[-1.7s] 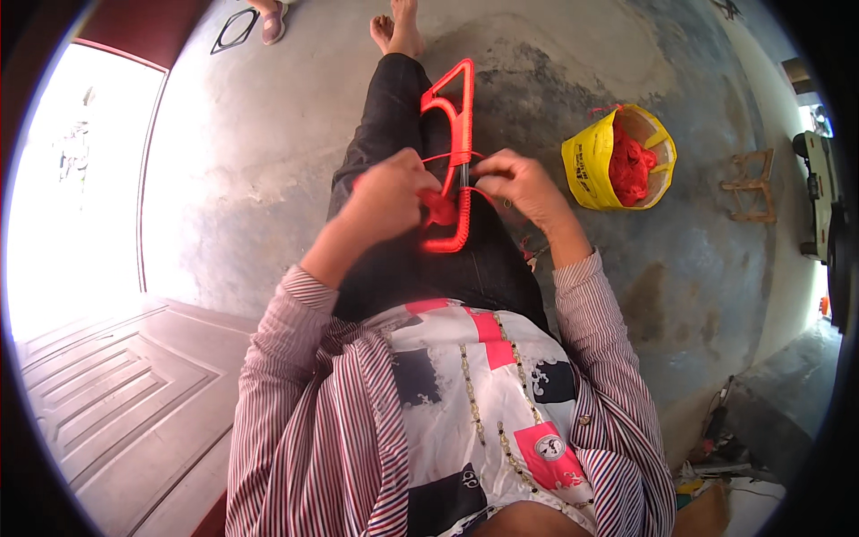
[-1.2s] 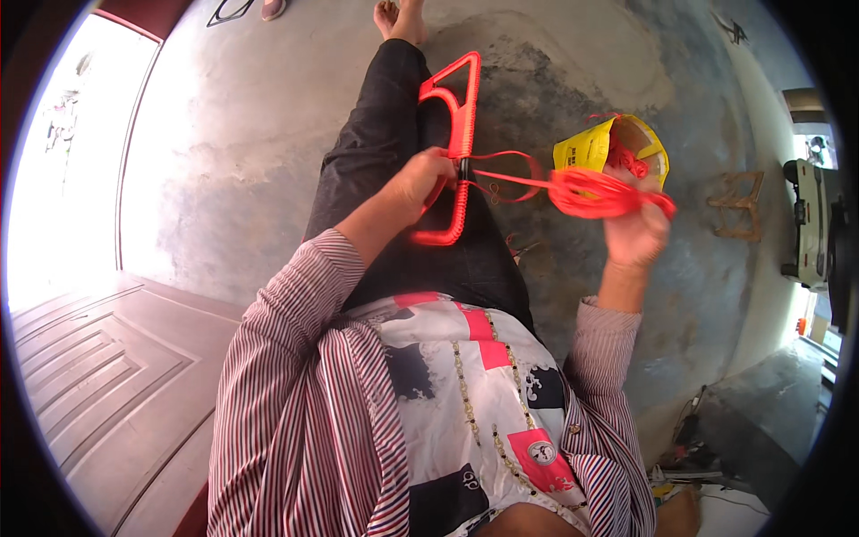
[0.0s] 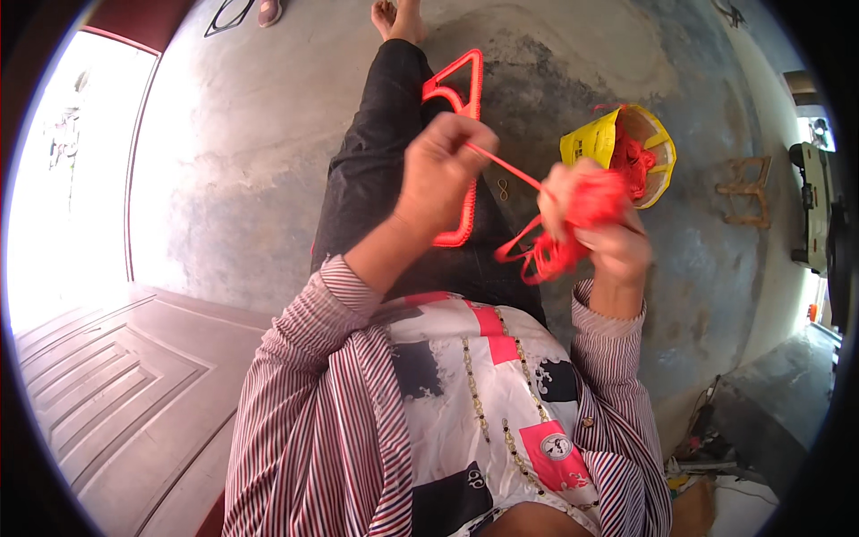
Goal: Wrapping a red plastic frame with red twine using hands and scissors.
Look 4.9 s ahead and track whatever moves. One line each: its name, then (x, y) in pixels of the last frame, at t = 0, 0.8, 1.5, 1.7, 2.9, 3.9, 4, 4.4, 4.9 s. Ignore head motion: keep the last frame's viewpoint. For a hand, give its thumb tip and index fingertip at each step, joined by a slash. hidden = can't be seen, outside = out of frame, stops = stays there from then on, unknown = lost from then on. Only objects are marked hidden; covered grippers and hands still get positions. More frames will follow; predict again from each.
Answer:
red twine-wrapped frame: (470, 113) (468, 140) (469, 141) (469, 141) (469, 144) (461, 144) (456, 142) (465, 140) (463, 144)
bundle of red twine: (580, 223) (690, 182) (525, 236) (443, 149) (543, 195) (474, 192) (467, 187) (534, 146) (702, 248)
left hand: (482, 154)/(484, 143) (462, 142)/(468, 147) (521, 229)/(528, 203) (425, 127)/(450, 112) (461, 179)/(470, 166) (444, 171)/(442, 176) (441, 167)/(439, 169) (449, 144)/(456, 148) (451, 173)/(456, 160)
right hand: (578, 239)/(563, 207) (719, 180)/(699, 166) (546, 215)/(517, 214) (531, 199)/(501, 200) (544, 174)/(543, 162) (473, 199)/(468, 182) (462, 192)/(460, 176) (548, 152)/(547, 125) (711, 240)/(694, 234)

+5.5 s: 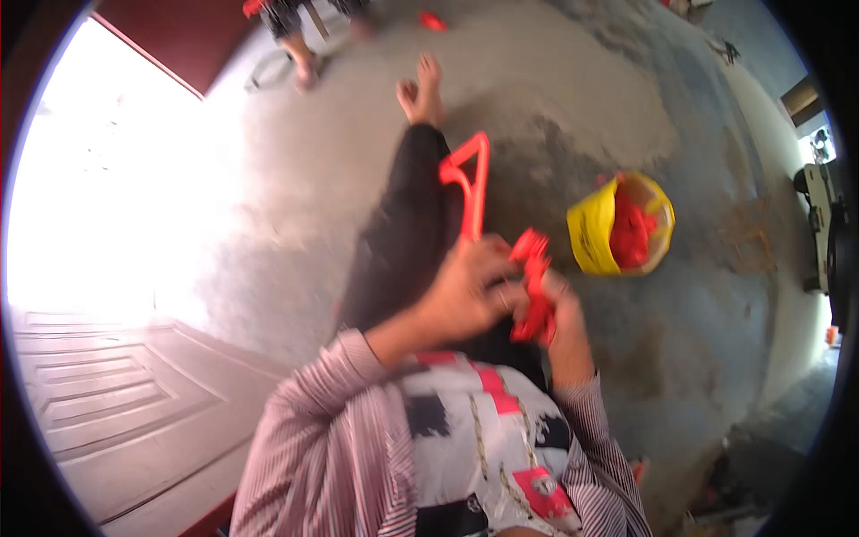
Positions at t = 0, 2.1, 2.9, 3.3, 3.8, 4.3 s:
bundle of red twine: (533, 285) (501, 289) (497, 289) (497, 287) (504, 289) (505, 291)
left hand: (507, 284)/(506, 264) (468, 249)/(465, 257) (470, 248)/(469, 253) (470, 248)/(470, 250) (472, 250)/(476, 240) (457, 230)/(451, 230)
right hand: (556, 271)/(535, 273) (487, 276)/(492, 274) (485, 287)/(492, 281) (485, 287)/(492, 281) (491, 283)/(497, 275) (504, 306)/(497, 282)

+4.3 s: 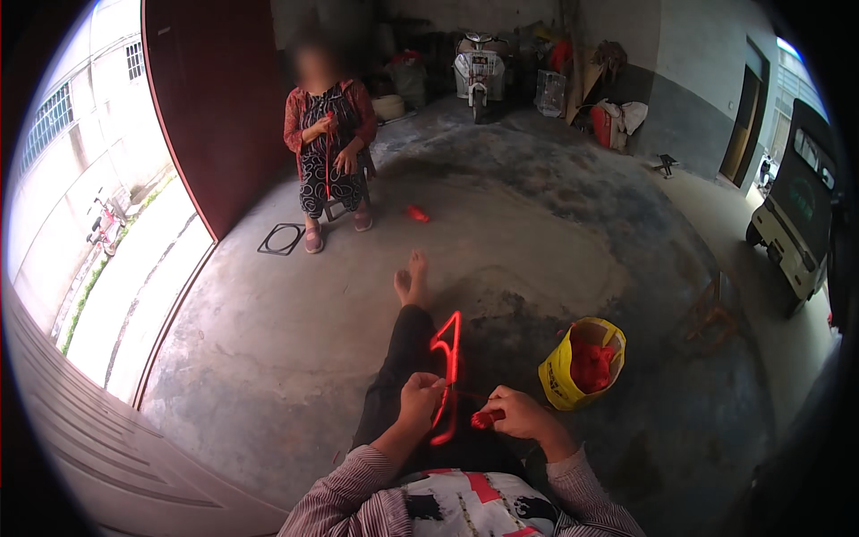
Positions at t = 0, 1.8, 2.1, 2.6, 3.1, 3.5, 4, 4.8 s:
red twine-wrapped frame: (450, 376) (454, 379) (456, 380) (456, 381) (458, 356) (458, 356) (455, 376) (455, 378)
bundle of red twine: (487, 419) (530, 387) (503, 400) (525, 415) (453, 371) (434, 419) (460, 405) (557, 368)
left hand: (446, 381)/(442, 382) (452, 394)/(450, 382) (444, 402)/(453, 390) (448, 390)/(452, 390) (439, 362)/(451, 361) (419, 409)/(422, 402) (442, 413)/(438, 410) (452, 400)/(458, 388)
right hand: (488, 430)/(480, 414) (537, 364)/(529, 364) (484, 398)/(491, 407) (519, 397)/(513, 403) (495, 397)/(463, 396) (479, 406)/(474, 400) (464, 406)/(458, 400) (592, 367)/(580, 356)

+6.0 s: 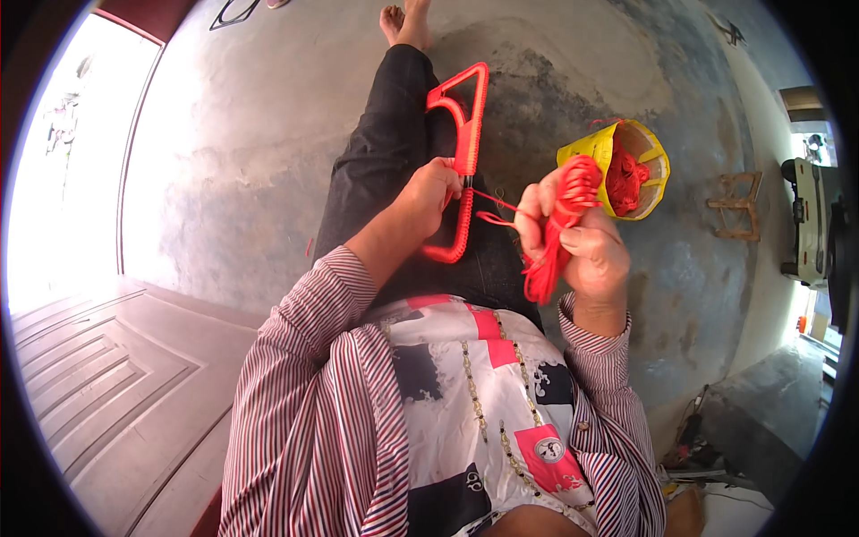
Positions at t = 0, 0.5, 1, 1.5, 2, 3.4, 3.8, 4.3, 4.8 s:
bundle of red twine: (560, 226) (486, 213) (465, 183) (619, 201) (532, 211) (361, 112) (437, 194) (589, 172) (504, 212)
left hand: (457, 184)/(464, 164) (440, 171)/(428, 174) (455, 160)/(451, 162) (448, 179)/(449, 155) (454, 182)/(460, 173) (375, 103)/(387, 77) (431, 200)/(430, 187) (449, 181)/(460, 168) (453, 186)/(461, 175)
right hand: (581, 239)/(559, 210) (493, 221)/(484, 188) (471, 198)/(478, 167) (621, 186)/(614, 182) (522, 201)/(519, 202) (539, 177)/(501, 174) (465, 209)/(458, 197) (640, 188)/(629, 170) (500, 188)/(501, 183)

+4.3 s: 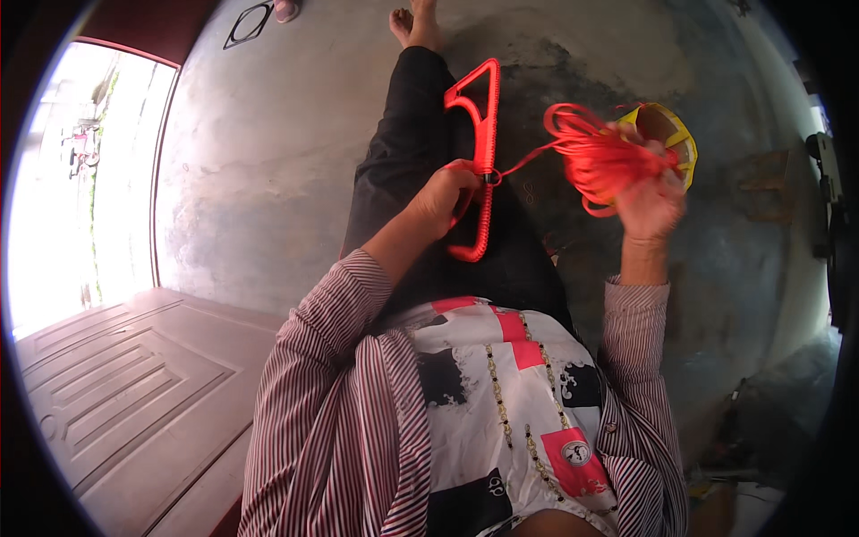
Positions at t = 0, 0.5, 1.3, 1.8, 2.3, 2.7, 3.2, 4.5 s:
bundle of red twine: (611, 161) (528, 208) (524, 210) (497, 199) (617, 196) (544, 193) (548, 216) (465, 208)
left hand: (472, 180)/(482, 166) (476, 185)/(484, 173) (460, 156)/(454, 159) (477, 160)/(473, 158) (474, 185)/(483, 168) (479, 180)/(483, 172) (476, 185)/(479, 176) (437, 205)/(435, 199)
right hand: (665, 175)/(652, 156) (522, 184)/(523, 179) (537, 216)/(520, 195) (492, 200)/(497, 173) (614, 176)/(598, 164) (528, 179)/(536, 186) (536, 203)/(536, 209) (495, 217)/(488, 196)

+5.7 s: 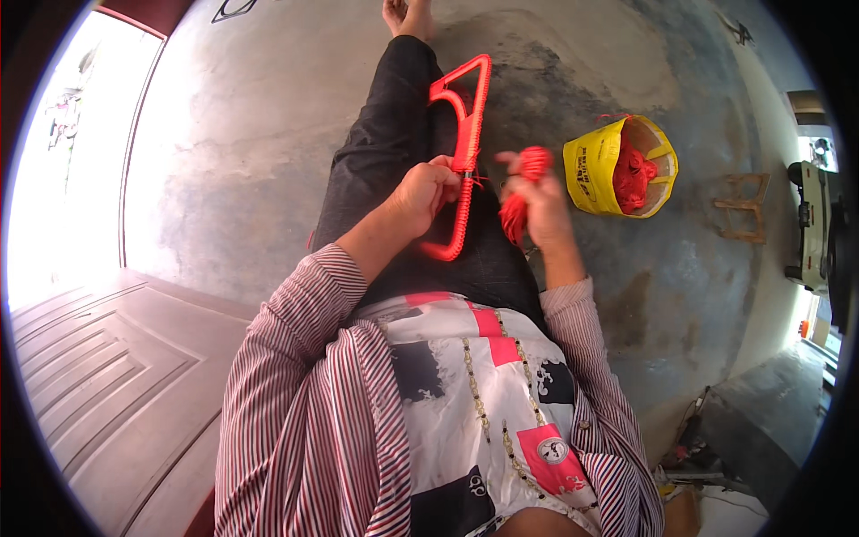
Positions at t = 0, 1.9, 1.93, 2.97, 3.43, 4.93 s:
red twine-wrapped frame: (466, 153) (481, 151) (479, 151) (481, 154) (478, 123) (472, 152)
bundle of red twine: (523, 192) (512, 199) (505, 198) (559, 283) (613, 256) (602, 203)
left hand: (454, 179)/(468, 168) (471, 164)/(475, 163) (471, 163)/(476, 162) (475, 180)/(474, 170) (495, 192)/(496, 150) (453, 174)/(452, 142)
right hand: (526, 178)/(521, 164) (495, 177)/(490, 190) (482, 176)/(477, 191) (533, 282)/(541, 270) (626, 247)/(630, 234) (598, 181)/(589, 179)

